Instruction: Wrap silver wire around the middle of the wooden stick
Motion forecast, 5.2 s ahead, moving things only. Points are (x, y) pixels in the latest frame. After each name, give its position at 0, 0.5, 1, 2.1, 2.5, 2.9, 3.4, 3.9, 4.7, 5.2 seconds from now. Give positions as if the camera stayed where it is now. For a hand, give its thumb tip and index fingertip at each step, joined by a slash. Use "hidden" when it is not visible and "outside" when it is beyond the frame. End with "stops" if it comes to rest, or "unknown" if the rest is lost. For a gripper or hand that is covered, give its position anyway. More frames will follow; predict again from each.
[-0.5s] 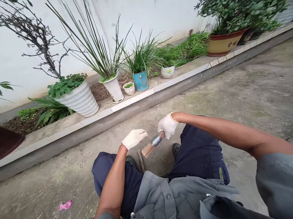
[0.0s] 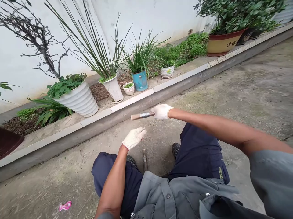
wooden stick with wire coil: (143, 116) (152, 140) (151, 123) (155, 143) (141, 116) (155, 137) (141, 114) (156, 145) (159, 143) (143, 114)
thin silver wire: (144, 116) (154, 137) (151, 123) (156, 141) (144, 117) (155, 135) (144, 115) (156, 144) (159, 141) (145, 115)
right hand: (156, 119)/(155, 117) (169, 138)/(165, 137) (165, 121)/(162, 121) (170, 137)/(168, 136) (153, 123)/(154, 122) (168, 131)/(165, 131) (153, 121)/(154, 120) (170, 138)/(168, 138) (172, 135)/(170, 135) (153, 122)/(155, 122)

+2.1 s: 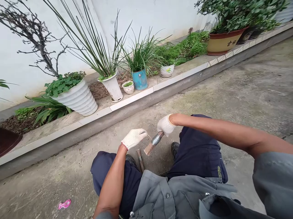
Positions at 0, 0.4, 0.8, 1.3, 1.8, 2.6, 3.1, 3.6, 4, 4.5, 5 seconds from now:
wooden stick with wire coil: (154, 142) (140, 115) (154, 136) (140, 113) (155, 144) (158, 141) (142, 113) (155, 143) (142, 116) stops
thin silver wire: (155, 140) (143, 116) (154, 134) (143, 114) (155, 142) (158, 140) (144, 114) (156, 141) (145, 116) (158, 141) (145, 116)
right hand: (169, 136)/(167, 135) (152, 122)/(153, 121) (167, 130)/(164, 130) (152, 120)/(153, 119) (169, 137)/(167, 137) (171, 134)/(169, 134) (152, 121)/(154, 121) (170, 136)/(169, 135) (154, 122)/(156, 122) unknown

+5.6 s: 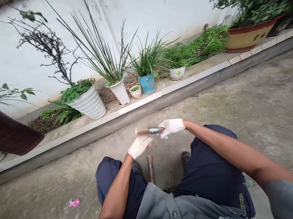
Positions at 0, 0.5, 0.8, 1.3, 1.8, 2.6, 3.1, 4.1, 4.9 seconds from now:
wooden stick with wire coil: (151, 131) (161, 140) (157, 148) (163, 149) (153, 128) (154, 130) (162, 158) (158, 141) (162, 155)
thin silver wire: (153, 131) (162, 140) (159, 147) (164, 147) (154, 129) (155, 131) (166, 156) (160, 141) (165, 153)
left hand: (151, 139)/(152, 146) (153, 145)/(153, 149) (153, 147)/(152, 152) (151, 146)/(151, 151) (154, 143)/(155, 149) (153, 145)/(154, 151) stops
right hand: (163, 139)/(163, 137) (173, 139)/(171, 137) (173, 152)/(168, 150) (177, 145)/(174, 145) (163, 135)/(164, 134) (165, 139)/(165, 138) (180, 162)/(175, 160) (168, 149)/(167, 147) (177, 156)/(177, 154)

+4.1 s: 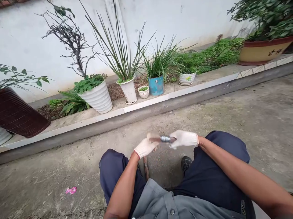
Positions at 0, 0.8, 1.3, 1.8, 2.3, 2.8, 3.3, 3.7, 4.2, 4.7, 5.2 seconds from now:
wooden stick with wire coil: (163, 139) (166, 153) (163, 131) (159, 137) (169, 152) (154, 122) (167, 163) (153, 120) (166, 166) (157, 126) (161, 160)
thin silver wire: (165, 139) (169, 151) (164, 131) (161, 138) (169, 150) (156, 123) (169, 159) (156, 121) (169, 162) (159, 126) (164, 157)
left hand: (159, 143)/(158, 149) (158, 143)/(157, 148) (159, 143)/(158, 148) (159, 142)/(158, 147) (157, 142)/(157, 147) (158, 142)/(159, 147) (156, 140)/(156, 145) (157, 141)/(158, 146) (154, 139)/(156, 143) (157, 142)/(157, 147) (155, 138)/(156, 143)
right hand: (173, 148)/(172, 146) (181, 156)/(180, 154) (177, 134)/(174, 132) (171, 144)/(172, 143) (182, 149)/(181, 147) (164, 128)/(166, 127) (185, 158)/(183, 156) (163, 127)/(166, 126) (185, 161)/(182, 157) (170, 129)/(169, 127) (178, 157)/(177, 153)

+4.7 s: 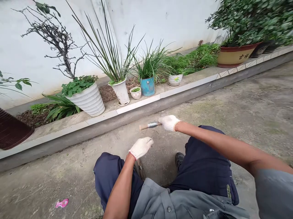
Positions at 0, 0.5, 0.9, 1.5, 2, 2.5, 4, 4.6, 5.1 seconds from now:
wooden stick with wire coil: (151, 125) (156, 159) (151, 121) (144, 126) (161, 145) (144, 114) (155, 155) (156, 139) (142, 103)
thin silver wire: (152, 125) (159, 155) (152, 122) (147, 126) (162, 144) (147, 115) (157, 152) (157, 137) (144, 104)
left hand: (151, 141)/(152, 146) (149, 138)/(151, 143) (151, 140)/(152, 145) (150, 137)/(150, 146) (147, 137)/(149, 140) (150, 138)/(151, 144) (147, 138)/(148, 143) (145, 137)/(145, 143) (144, 119)/(145, 124)
right hand: (163, 128)/(162, 126) (172, 154)/(171, 150) (163, 124)/(162, 123) (159, 132)/(159, 130) (173, 140)/(171, 139) (155, 120)/(157, 119) (171, 150)/(169, 147) (168, 134)/(166, 134) (151, 111)/(152, 110)

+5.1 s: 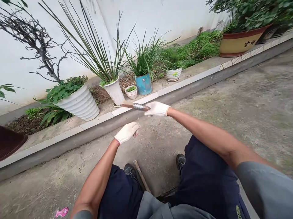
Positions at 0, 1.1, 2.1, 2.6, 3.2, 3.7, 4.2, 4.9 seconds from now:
wooden stick with wire coil: (136, 107) (153, 137) (151, 142) (148, 119) (142, 124) (151, 129) (142, 115) (146, 133)
thin silver wire: (138, 108) (153, 135) (153, 139) (149, 119) (144, 124) (151, 129) (144, 116) (148, 133)
left hand: (139, 126)/(140, 130) (144, 131)/(142, 136) (143, 130)/(140, 136) (145, 132)/(143, 139) (145, 130)/(143, 137) (142, 131)/(142, 136) (145, 131)/(144, 137) (144, 130)/(142, 140)
right hand: (146, 115)/(148, 114) (165, 132)/(163, 132) (164, 138)/(163, 136) (159, 122)/(158, 121) (154, 129)/(155, 128) (163, 129)/(162, 128) (152, 122)/(153, 121) (158, 135)/(159, 134)

